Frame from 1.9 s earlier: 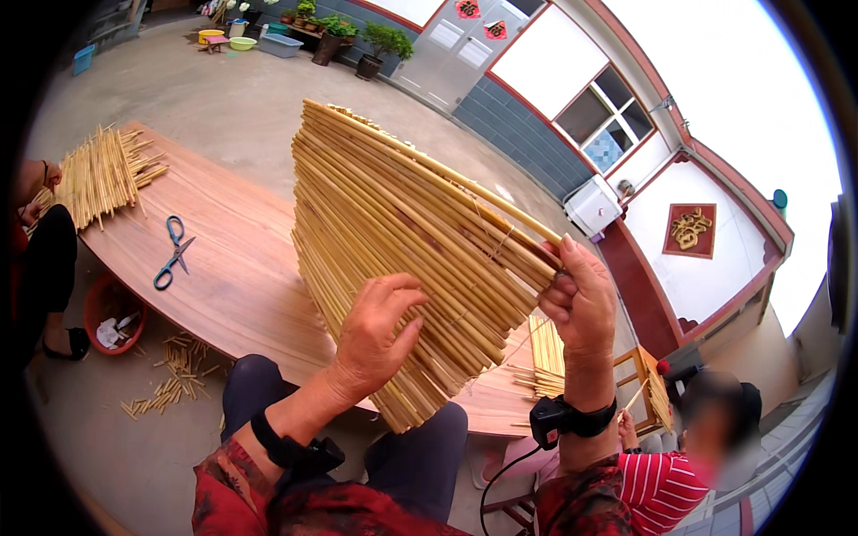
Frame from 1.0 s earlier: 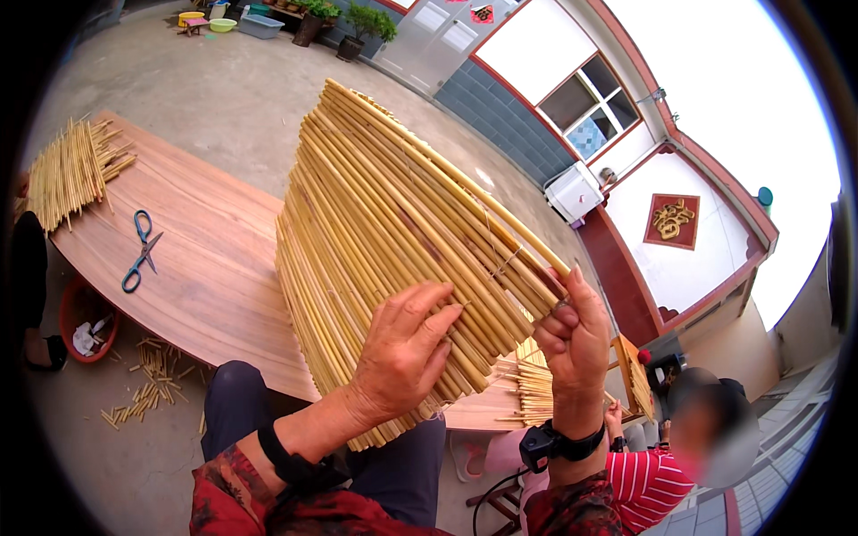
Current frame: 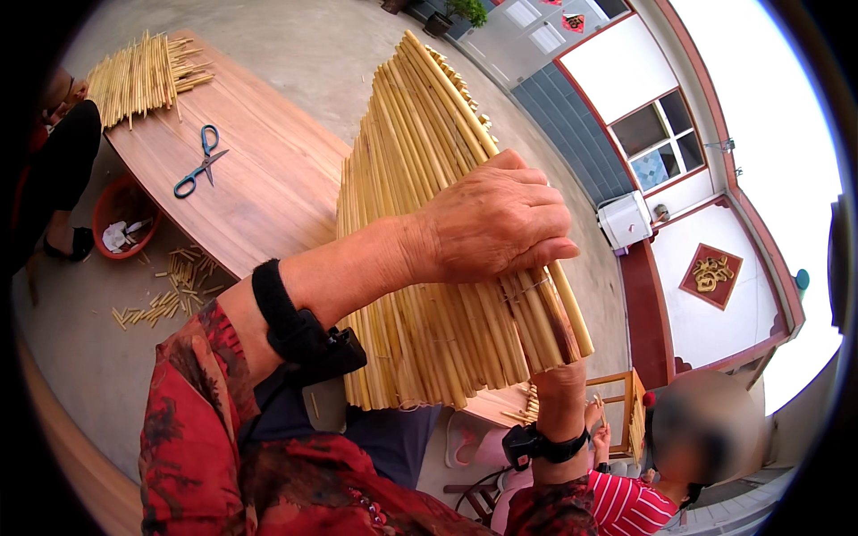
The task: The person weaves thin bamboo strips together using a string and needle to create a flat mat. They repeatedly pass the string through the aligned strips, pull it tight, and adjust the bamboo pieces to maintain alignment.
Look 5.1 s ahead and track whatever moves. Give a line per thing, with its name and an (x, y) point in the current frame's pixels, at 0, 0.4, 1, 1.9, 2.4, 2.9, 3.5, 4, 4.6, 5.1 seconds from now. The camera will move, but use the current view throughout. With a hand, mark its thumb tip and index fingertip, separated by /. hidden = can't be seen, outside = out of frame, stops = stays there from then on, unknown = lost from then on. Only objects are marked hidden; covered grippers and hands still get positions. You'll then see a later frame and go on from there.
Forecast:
bamboo strip mat: (432, 248) (438, 266) (446, 251) (450, 278) (447, 266) (263, 296) (279, 292) (274, 297) stops
needle with white string: hidden hidden (542, 279) (555, 274) (561, 272) (368, 379) (495, 373) (309, 362) (270, 401) (271, 426)
left hand: (566, 250)/(540, 237) (541, 217)/(505, 220) (496, 229)/(449, 233) (580, 286)/(542, 285) (546, 264)/(518, 264) (182, 300)/(155, 232) (216, 330)/(207, 286) (238, 387)/(248, 376) (238, 390)/(247, 375) (244, 387)/(249, 376)
right hand: (544, 323)/(528, 298) (497, 317)/(474, 311) (575, 282)/(561, 281) (601, 231)/(590, 236) (595, 254)/(578, 250) (377, 371)/(373, 371) (521, 353)/(501, 357) (446, 281)/(434, 271) (278, 407)/(285, 401) (278, 430)/(278, 421)

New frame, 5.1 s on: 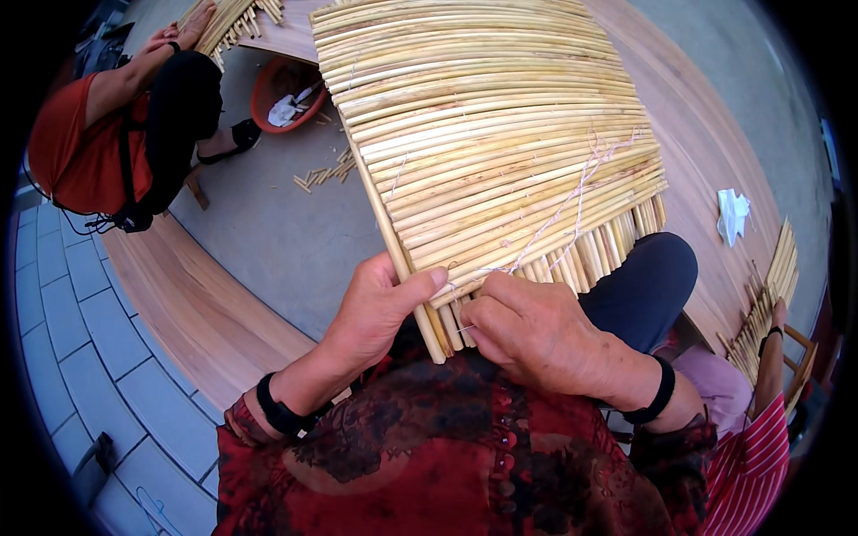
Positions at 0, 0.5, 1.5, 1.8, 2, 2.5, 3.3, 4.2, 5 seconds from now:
bamboo strip mat: (489, 141) (490, 131) (493, 118) (486, 113) (487, 111) (509, 101) (743, 39) (729, 14) (489, 146)
needle with white string: (466, 326) (576, 259) (479, 266) (510, 256) (511, 255) (561, 238) hidden hidden (529, 308)
left hand: (439, 267)/(451, 248) (437, 290)/(455, 273) (468, 295)/(489, 293) (447, 317)/(454, 265) (401, 248)/(387, 213) (479, 213)/(505, 186) unknown
right hand: (476, 330)/(479, 322) (587, 271)/(575, 251) (494, 277)/(498, 266) (522, 264)/(522, 254) (528, 264)/(528, 254) (578, 248)/(577, 234) unknown

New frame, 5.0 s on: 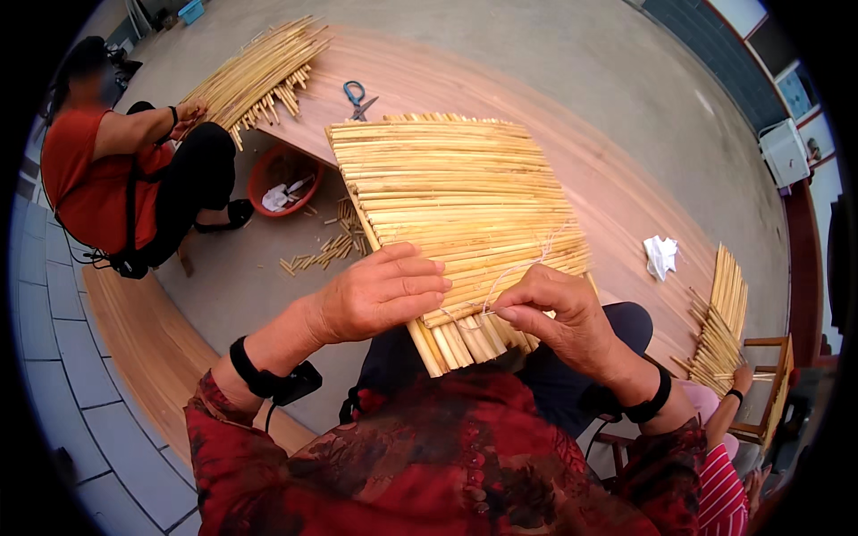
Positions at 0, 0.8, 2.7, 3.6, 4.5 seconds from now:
needle with white string: (488, 311) (477, 324) (605, 358) (471, 299) (513, 263)
right hand: (504, 313)/(498, 304) (498, 331)/(500, 321) (822, 219)/(819, 209) (478, 298)/(485, 295) (528, 281)/(527, 267)

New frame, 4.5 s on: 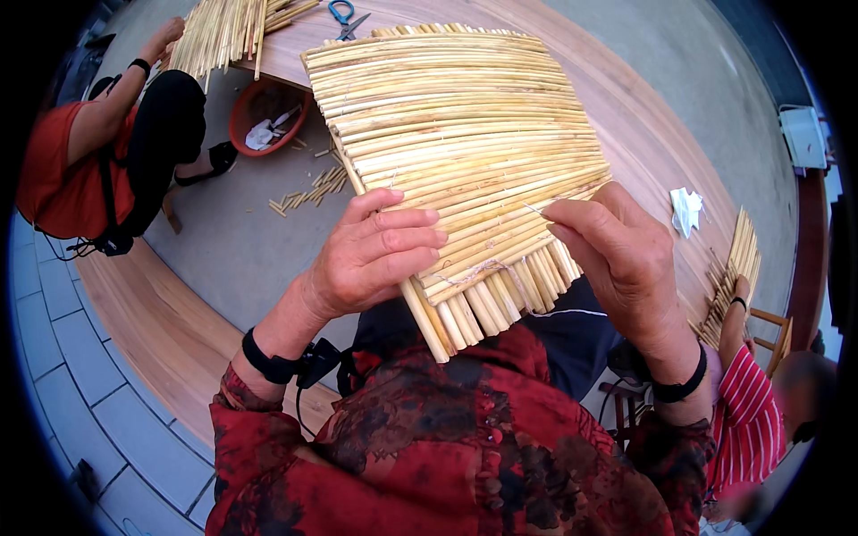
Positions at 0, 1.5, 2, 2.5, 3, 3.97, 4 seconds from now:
needle with white string: (539, 210) (458, 287) (458, 283) (492, 266) (484, 270) (477, 283) (477, 283)
left hand: (423, 266)/(430, 253) (416, 262)/(429, 257) (421, 257)/(433, 253) (423, 256)/(435, 252) (426, 256)/(438, 253) (431, 259)/(447, 255) (431, 259)/(446, 254)
right hand: (556, 235)/(558, 219) (506, 293)/(475, 288) (506, 294)/(479, 288) (538, 272)/(536, 263) (532, 279)/(526, 271) (521, 297)/(525, 288) (521, 296)/(525, 287)

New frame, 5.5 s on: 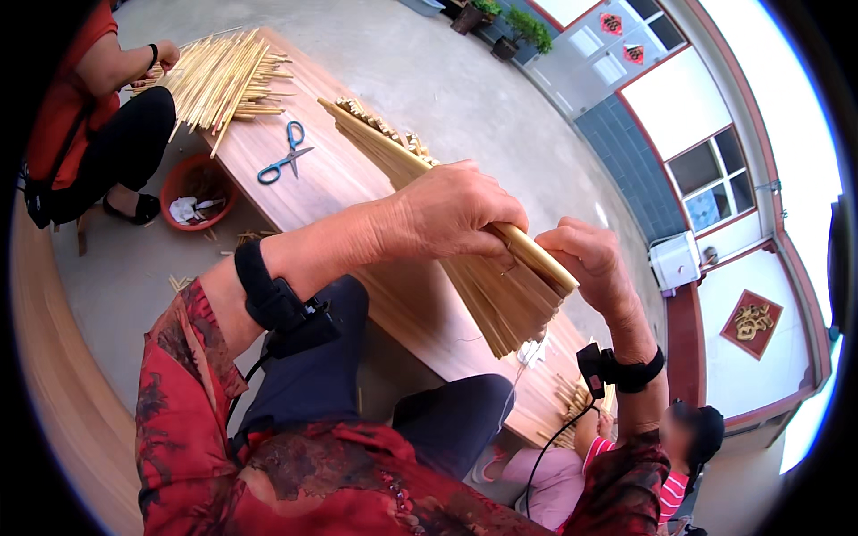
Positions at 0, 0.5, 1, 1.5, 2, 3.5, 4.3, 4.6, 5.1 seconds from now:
bamboo strip mat: (469, 248) (497, 222) (513, 210) (512, 205) (482, 219) (370, 279) (369, 273) (365, 270) (362, 273)
needle with white string: (511, 268) (530, 244) (547, 221) (561, 201) (507, 268) (382, 376) (379, 370) (378, 366) (377, 361)
left hand: (501, 259)/(519, 236) (540, 208)/(558, 191) (561, 189)/(568, 174) (560, 189)/(570, 179) (499, 244)/(525, 234) (355, 378)/(362, 375) (358, 374)/(366, 370) (358, 372)/(361, 365) (360, 376)/(365, 372)
right hand: (544, 254)/(538, 250) (580, 213)/(570, 211) (587, 201)/(581, 191) (603, 191)/(601, 179) (546, 266)/(541, 253) (412, 388)/(398, 377) (394, 382)/(395, 376) (386, 376)/(380, 367) (391, 374)/(390, 370)

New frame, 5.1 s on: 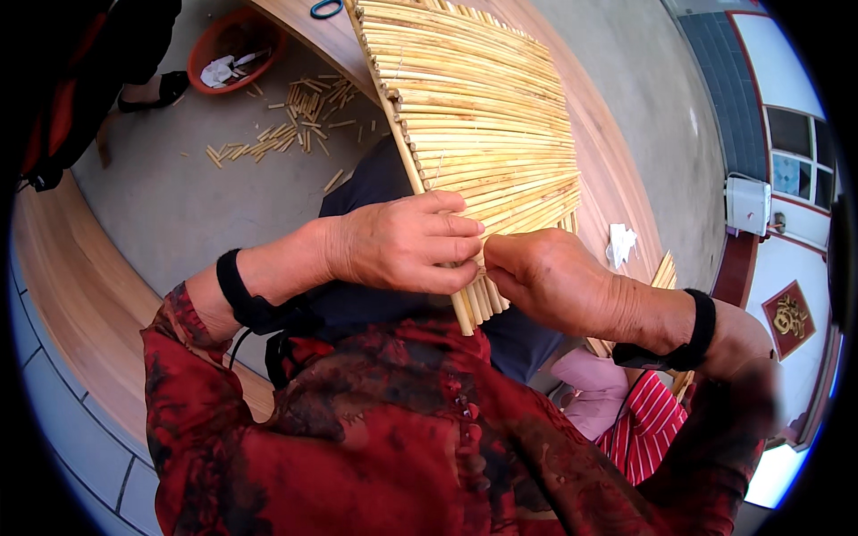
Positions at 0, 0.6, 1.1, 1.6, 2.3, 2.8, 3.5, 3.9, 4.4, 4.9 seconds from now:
bamboo strip mat: (476, 131) (480, 129) (481, 122) (478, 129) (490, 140) (499, 143) (495, 148) stops
needle with white string: (483, 255) (491, 261) (478, 263) (488, 250) (603, 215) (508, 251) (507, 249) (507, 249) (509, 243) (512, 242)
left hand: (456, 272)/(465, 269) (451, 273)/(463, 274) (451, 270)/(463, 272) (463, 271)/(470, 275) (446, 232)/(473, 229) (437, 228)/(453, 222) (437, 233)/(454, 228) (434, 233)/(451, 228) (436, 238)/(456, 247) (438, 239)/(461, 238)
right hand: (499, 276)/(497, 268) (511, 281)/(509, 269) (490, 268)/(497, 252) (503, 273)/(498, 267) (619, 219)/(622, 220) (524, 270)/(523, 261) (533, 268)/(527, 256) (538, 267)/(529, 254) (537, 254)/(533, 242) (536, 266)/(534, 257)

